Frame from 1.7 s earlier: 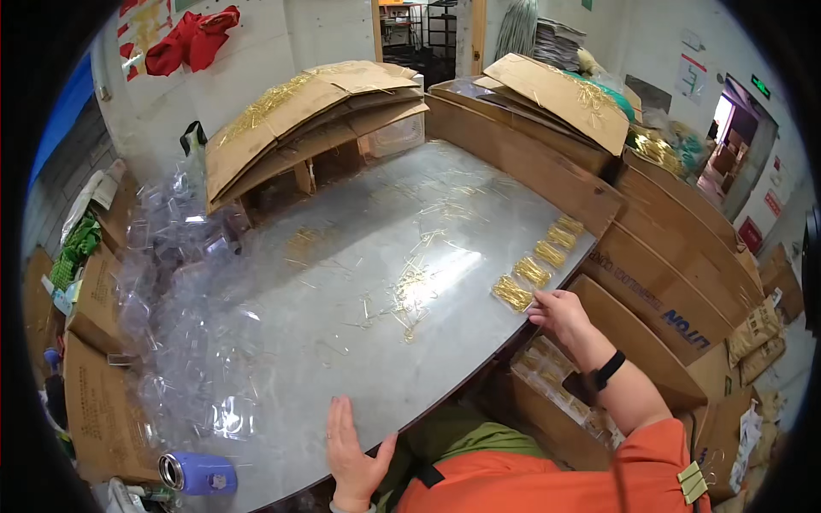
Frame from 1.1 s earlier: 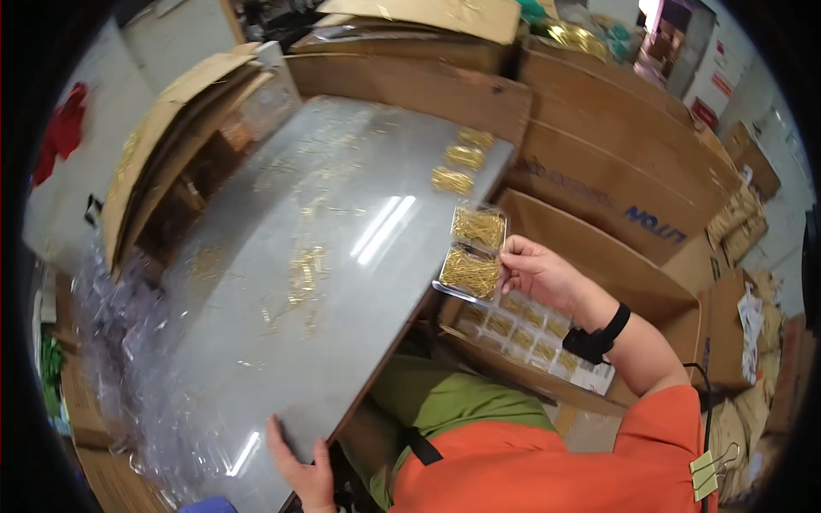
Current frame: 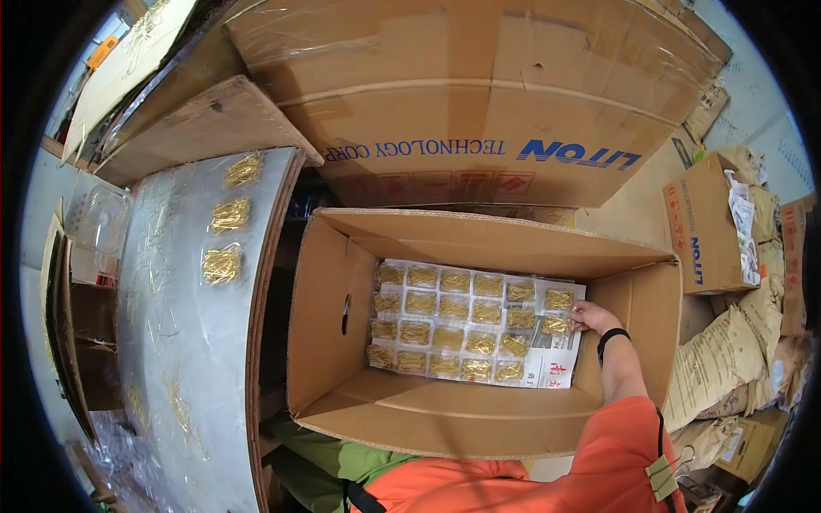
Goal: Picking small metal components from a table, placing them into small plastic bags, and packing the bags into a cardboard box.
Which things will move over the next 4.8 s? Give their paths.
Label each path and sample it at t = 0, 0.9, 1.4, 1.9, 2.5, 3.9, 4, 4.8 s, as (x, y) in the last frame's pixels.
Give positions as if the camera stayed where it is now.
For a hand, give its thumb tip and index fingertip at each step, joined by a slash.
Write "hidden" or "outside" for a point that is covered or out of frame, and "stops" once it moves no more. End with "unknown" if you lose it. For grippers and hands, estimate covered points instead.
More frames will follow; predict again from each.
pair of clear trays of gold pins: (558, 312) (521, 351) (521, 351) (521, 351) (521, 351) hidden hidden hidden
pair of clear trays of gold pins: (226, 239) (226, 239) (240, 228) (235, 234) (503, 315) hidden hidden hidden
left hand: outside (255, 511)/(233, 509) (269, 511)/(238, 508) (268, 512)/(237, 509) outside/(231, 511) (267, 510)/(239, 511) (265, 512)/outside outside
right hand: (569, 313)/(571, 316) (447, 281)/(446, 284) (266, 200)/(275, 211) (266, 208)/(270, 220) (526, 307)/(530, 311) (375, 366)/(378, 365) (337, 387)/(339, 386) (218, 412)/(201, 396)

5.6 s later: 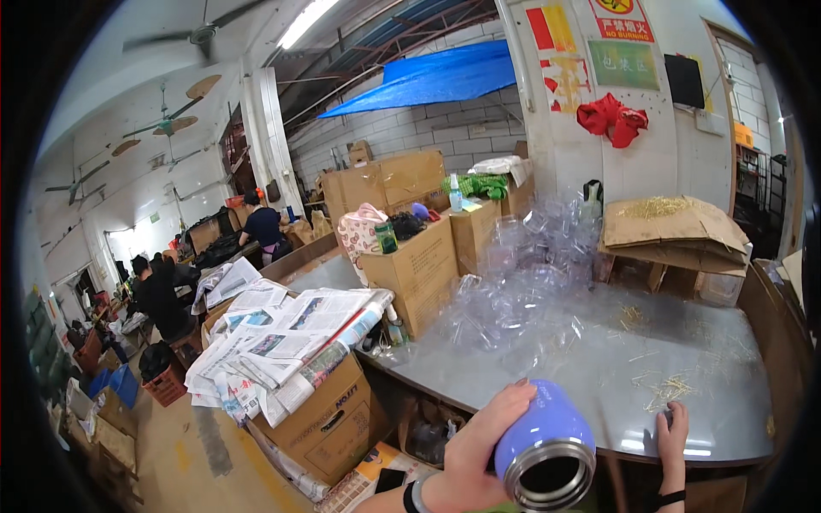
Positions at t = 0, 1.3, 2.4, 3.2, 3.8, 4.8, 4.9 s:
purple water bottle: (544, 442) (556, 497) (554, 494) (561, 428) (542, 460) (442, 358) (440, 356)
left hand: (548, 462)/(521, 397) (451, 500)/outside (496, 494)/(490, 482) (556, 454)/(549, 399) (541, 487)/(538, 431) (451, 374)/(428, 348) (450, 373)/(428, 348)
right hand: (663, 418)/(670, 406) (655, 412)/(666, 402) (659, 416)/(669, 405) (664, 423)/(674, 409) (662, 422)/(673, 409) (668, 410)/(675, 395) (671, 408)/(679, 391)

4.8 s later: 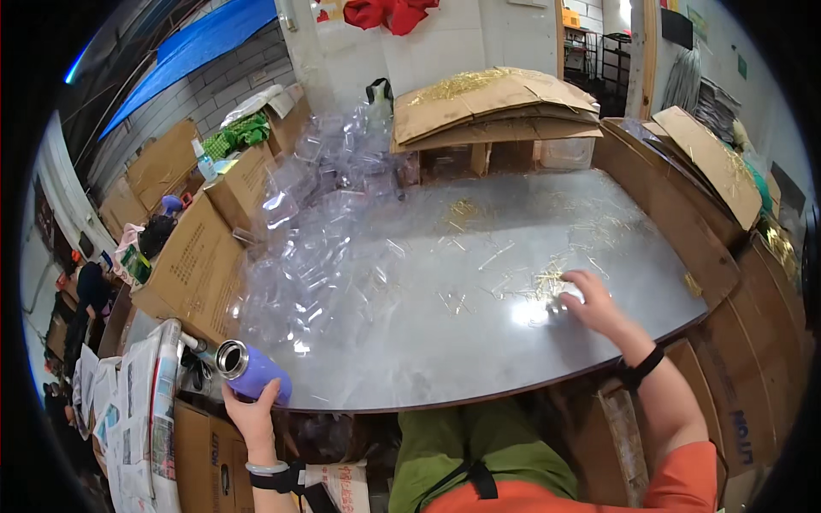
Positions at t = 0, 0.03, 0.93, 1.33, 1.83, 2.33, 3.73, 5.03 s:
purple water bottle: (254, 373) (252, 370) (257, 352) stops
bunch of gold pins: (552, 283) (553, 283) (494, 324) (486, 333) (477, 342) (491, 348) (488, 358) (481, 356)
left hand: (276, 384)/(239, 364) (276, 381)/(240, 363) (386, 421)/(359, 399) (441, 386)/(438, 375) (485, 391)/(448, 331) (489, 381)/(479, 343) (481, 387)/(471, 340) (481, 389)/(456, 327)
right hand: (557, 310)/(557, 288) (560, 305)/(561, 282) (498, 370)/(496, 335) (496, 366)/(496, 336) (508, 376)/(502, 352) (533, 287)/(543, 274) (522, 338)/(524, 323) (524, 341)/(488, 326)

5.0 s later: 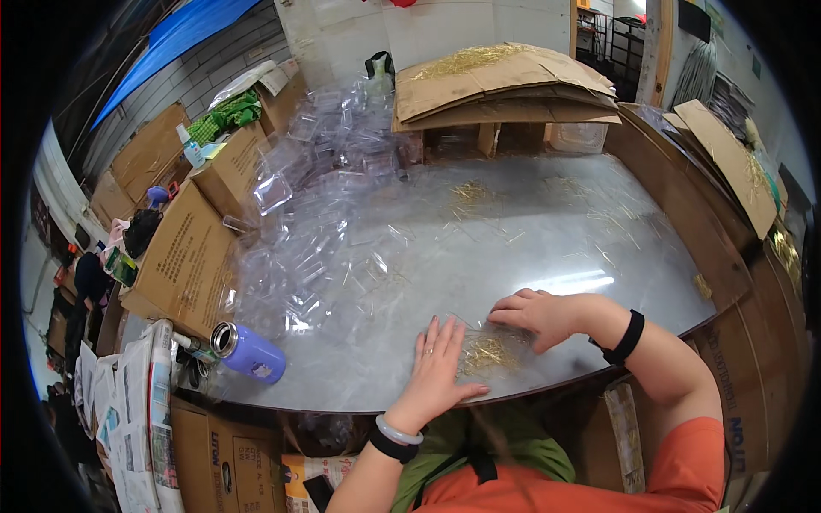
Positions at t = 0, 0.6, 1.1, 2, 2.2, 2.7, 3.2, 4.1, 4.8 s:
left hand: (485, 387)/(459, 323) (488, 376)/(487, 335) (482, 389)/(465, 349) (471, 366)/(466, 329) (472, 365)/(457, 334) (472, 379)/(459, 346) (458, 377)/(460, 366) (491, 379)/(477, 339) (495, 376)/(488, 339)
right hand: (530, 337)/(493, 321) (522, 369)/(497, 325) (520, 383)/(515, 321) (501, 375)/(493, 341) (500, 372)/(493, 340) (494, 374)/(483, 333) (544, 371)/(525, 323) (519, 368)/(514, 331) (514, 363)/(503, 317)

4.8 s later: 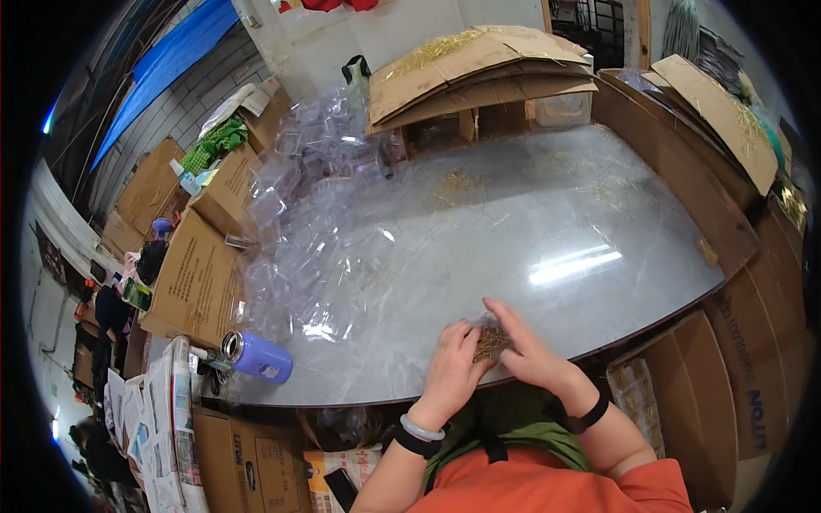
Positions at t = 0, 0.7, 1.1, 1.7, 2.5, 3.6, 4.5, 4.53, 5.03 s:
bunch of gold pins: (490, 342) (482, 344) (482, 341) (486, 339) (478, 345) (472, 341) (475, 349) (473, 350) (480, 341)
left hand: (489, 361)/(479, 325) (486, 360)/(475, 323) (480, 358)/(473, 322) (481, 358)/(474, 317) (481, 362)/(456, 306) (465, 366)/(455, 319) (464, 361)/(457, 341) (464, 361)/(458, 342) (343, 327)/(323, 307)
right hand: (505, 346)/(488, 302) (510, 354)/(507, 324) (511, 345)/(505, 330) (515, 324)/(513, 321) (477, 364)/(470, 321) (479, 363)/(475, 323) (488, 360)/(475, 328) (488, 359)/(476, 328) (490, 353)/(482, 327)

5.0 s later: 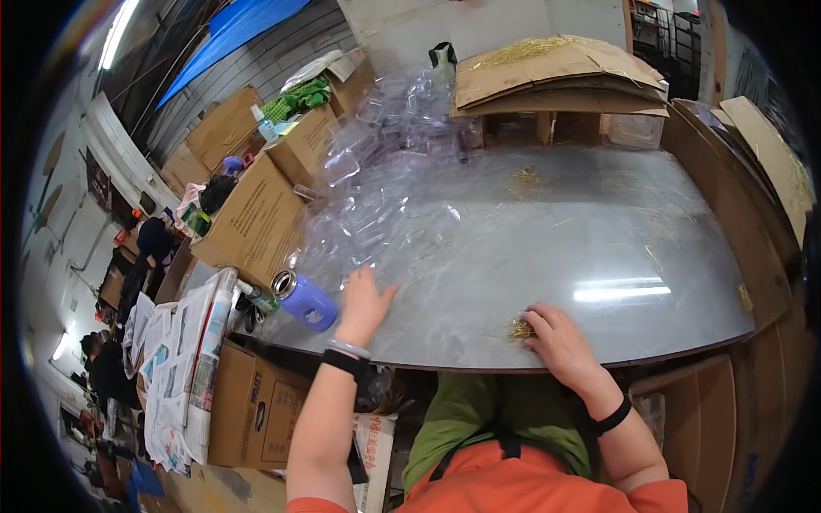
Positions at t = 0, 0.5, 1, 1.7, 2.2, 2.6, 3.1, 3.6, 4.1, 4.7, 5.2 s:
bunch of gold pins: (522, 330) (524, 328) (524, 323) (493, 362) (472, 395) (497, 332) (497, 334) (511, 334) (509, 332) (507, 339) (506, 339)
clear plastic tray: (363, 267) (431, 287) (480, 317) (496, 396) (474, 398) (495, 329) (499, 336) (512, 336) (511, 334) (510, 339) (508, 340)
left hand: (394, 291)/(378, 268) (437, 308)/(424, 294) (461, 332)/(474, 317) (476, 381)/(500, 379) (460, 362)/(489, 361) (492, 323)/(476, 295) (496, 361)/(483, 322) (510, 359)/(500, 317) stops
right hand: (529, 343)/(528, 316) (533, 342)/(530, 317) (535, 339)/(532, 314) (511, 374)/(496, 351) (493, 396)/(473, 373) (508, 336)/(496, 315) (519, 348)/(519, 307) (535, 340)/(538, 328) (535, 342)/(539, 325) (532, 342)/(537, 344) (549, 338)/(548, 335)

